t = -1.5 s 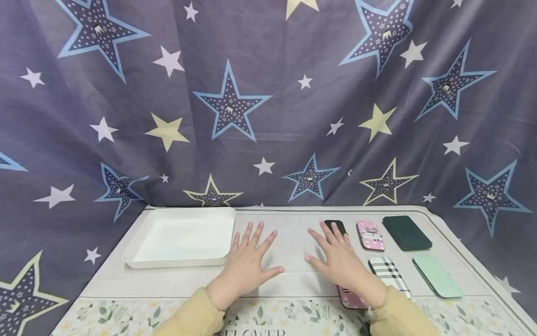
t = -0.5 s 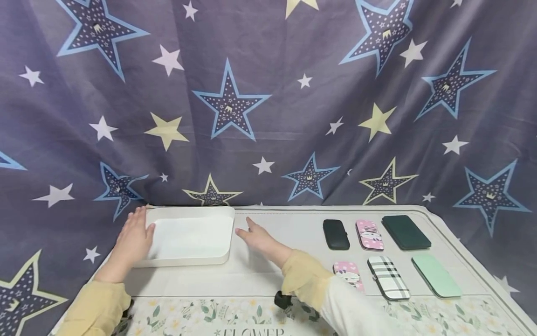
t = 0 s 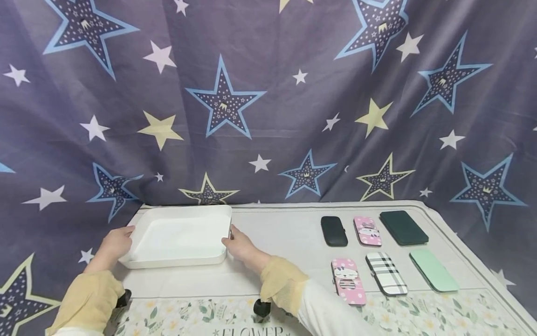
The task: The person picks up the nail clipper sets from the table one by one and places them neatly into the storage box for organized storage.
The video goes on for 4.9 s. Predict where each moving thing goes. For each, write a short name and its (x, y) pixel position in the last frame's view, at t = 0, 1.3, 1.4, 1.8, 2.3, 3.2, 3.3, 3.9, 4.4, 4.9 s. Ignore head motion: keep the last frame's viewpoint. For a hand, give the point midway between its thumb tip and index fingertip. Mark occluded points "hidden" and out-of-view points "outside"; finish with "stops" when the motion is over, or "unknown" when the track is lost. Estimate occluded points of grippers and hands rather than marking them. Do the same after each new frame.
white plastic tray: (179, 236) (183, 238) (185, 237) (192, 241) (206, 244) (235, 251) (238, 252) (256, 260) (268, 268) (273, 272)
left hand: (123, 231) (131, 230) (132, 230) (137, 237) (150, 240) (178, 249) (181, 250) (198, 255) (213, 258) (216, 260)
right hand: (220, 229) (227, 233) (228, 234) (236, 237) (249, 240) (279, 247) (282, 248) (300, 249) (315, 257) (321, 261)

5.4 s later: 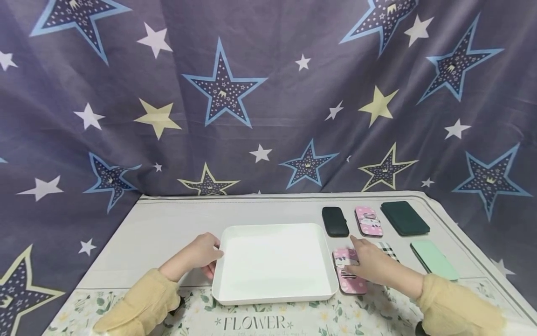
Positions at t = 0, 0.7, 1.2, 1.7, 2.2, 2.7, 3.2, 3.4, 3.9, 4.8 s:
pink cartoon nail clipper case: (349, 271) (350, 272) (348, 269) (351, 265) (347, 237) (319, 225) (284, 224) (273, 223) (247, 241) (236, 252)
right hand: (339, 251) (339, 260) (338, 257) (343, 252) (337, 225) (310, 212) (277, 211) (266, 212) (243, 230) (232, 246)

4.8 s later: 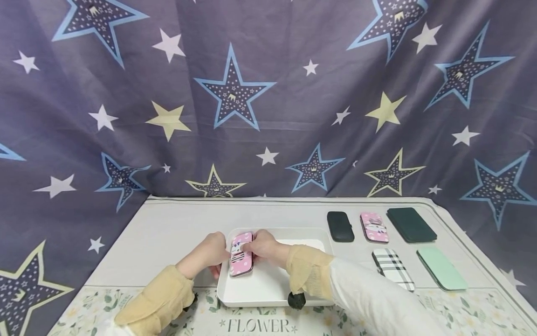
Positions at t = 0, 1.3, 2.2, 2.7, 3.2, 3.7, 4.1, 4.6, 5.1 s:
right hand: (238, 247) (237, 255) (260, 215) (306, 192) (355, 210) (374, 239) (379, 252) (378, 256) (378, 256)

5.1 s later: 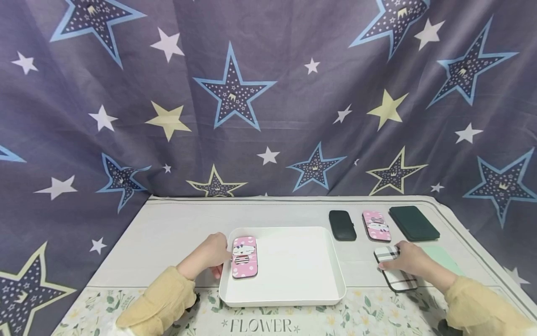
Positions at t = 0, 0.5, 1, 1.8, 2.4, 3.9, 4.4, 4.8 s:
plaid nail clipper case: (395, 269) (394, 267) (393, 264) (373, 237) (336, 233) (276, 249) (269, 254) (269, 252)
left hand: (223, 254) (223, 254) (222, 254) (222, 255) (223, 238) stops
right hand: (380, 256) (382, 252) (382, 250) (358, 227) (323, 222) (268, 240) (262, 244) (262, 243)

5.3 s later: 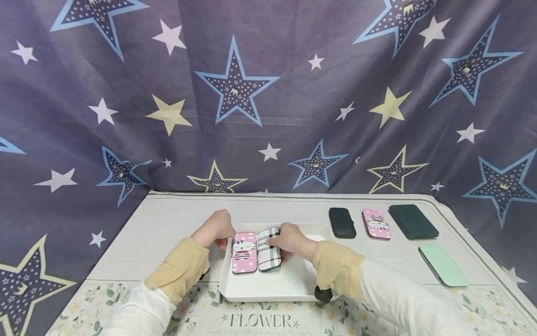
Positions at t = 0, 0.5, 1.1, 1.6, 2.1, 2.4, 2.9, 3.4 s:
right hand: (265, 241) (266, 243) (267, 246) (275, 240) (278, 221) (288, 203) (342, 185) (417, 192)

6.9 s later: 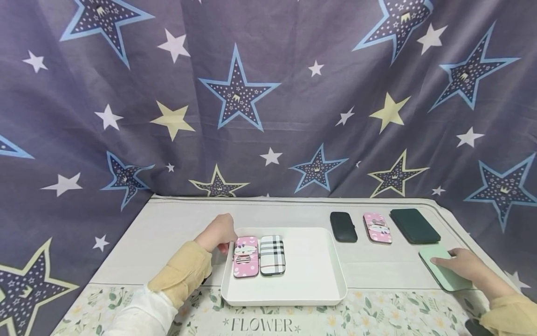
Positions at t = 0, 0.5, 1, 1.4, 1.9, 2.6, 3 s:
mint green nail clipper case: hidden hidden hidden (428, 249) (406, 232) (357, 222) (332, 229)

